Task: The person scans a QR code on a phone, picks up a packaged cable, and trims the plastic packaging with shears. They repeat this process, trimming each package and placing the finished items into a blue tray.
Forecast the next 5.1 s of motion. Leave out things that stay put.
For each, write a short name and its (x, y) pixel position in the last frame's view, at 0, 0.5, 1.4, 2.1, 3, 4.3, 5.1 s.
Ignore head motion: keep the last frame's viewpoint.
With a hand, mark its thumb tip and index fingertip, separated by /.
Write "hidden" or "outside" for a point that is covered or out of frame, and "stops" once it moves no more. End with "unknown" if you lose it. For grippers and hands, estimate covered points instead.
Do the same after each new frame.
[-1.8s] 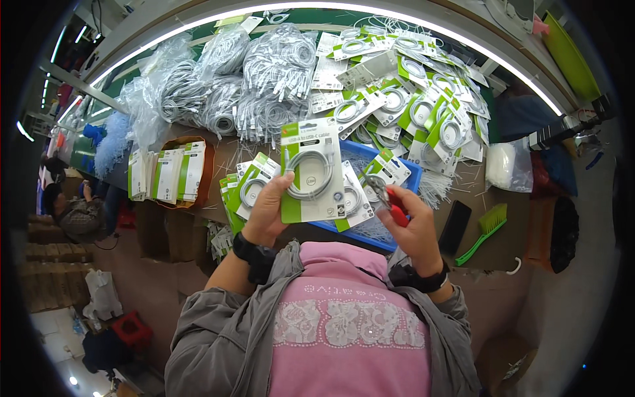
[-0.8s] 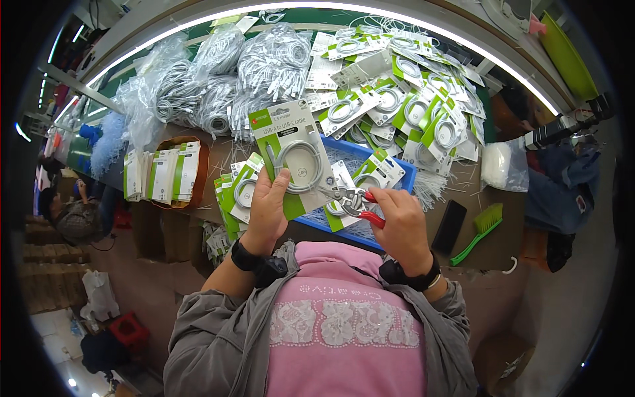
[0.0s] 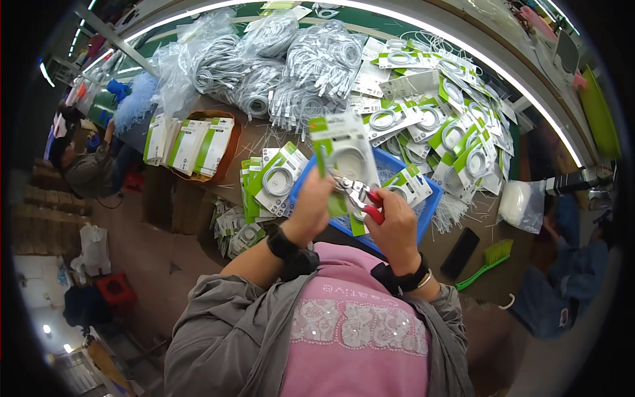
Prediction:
red-handled shears: (360, 196) (397, 212) (402, 216) (399, 216) (384, 201) (375, 214) (385, 218)
green and white carded cable: (344, 162) (284, 167) stops
green and white carded cable: (376, 201) (376, 201) (333, 165) (356, 179) (371, 188) (357, 173) (355, 163)
left hand: (332, 170)/(337, 157) (281, 169)/(271, 152) (324, 166)/(363, 179) (327, 171)/(372, 193) (347, 179)/(383, 204) (336, 170)/(368, 175) (325, 170)/(330, 150)
right hand: (369, 212)/(378, 193) (397, 223)/(406, 208) (412, 236)/(427, 209) (410, 233)/(425, 206) (401, 220)/(413, 189) (395, 228)/(401, 202) (398, 237)/(406, 210)

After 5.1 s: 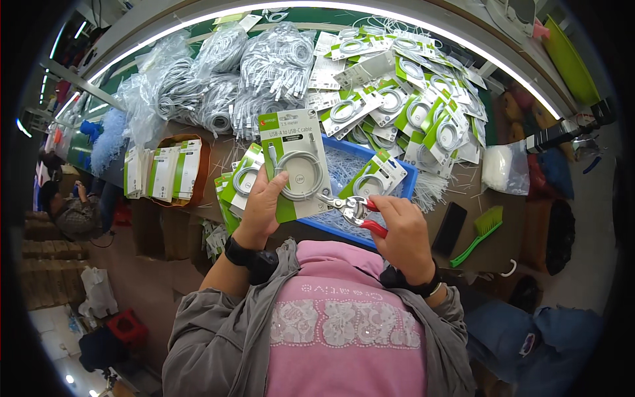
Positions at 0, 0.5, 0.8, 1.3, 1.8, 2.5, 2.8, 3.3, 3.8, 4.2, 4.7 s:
red-handled shears: (355, 210) (353, 208) (338, 185) (381, 184) (400, 212) (375, 206) (360, 203) (359, 205) (345, 198) (343, 194) hidden
green and white carded cable: (296, 165) (293, 159) (305, 164) (234, 166) (265, 152) stops
green and white carded cable: (374, 179) (374, 179) (374, 179) (374, 179) (374, 179) (293, 158) (276, 176) (291, 180) (312, 186) (317, 185) (290, 168)
left hand: (287, 174)/(291, 154) (292, 177)/(291, 156) (307, 173)/(310, 156) (244, 172)/(237, 157) (339, 189)/(337, 170) (287, 165)/(321, 170) (259, 172)/(313, 178) (266, 175)/(320, 187) (302, 184)/(343, 198) (311, 190)/(349, 201) (286, 165)/(326, 167)
right hand: (373, 227)/(375, 198) (370, 221)/(371, 197) (348, 201)/(352, 180) (369, 193)/(376, 178) (394, 223)/(403, 207) (386, 227)/(392, 196) (380, 219)/(385, 187) (379, 220)/(381, 190) (371, 212)/(372, 179) (367, 207)/(367, 175) unknown

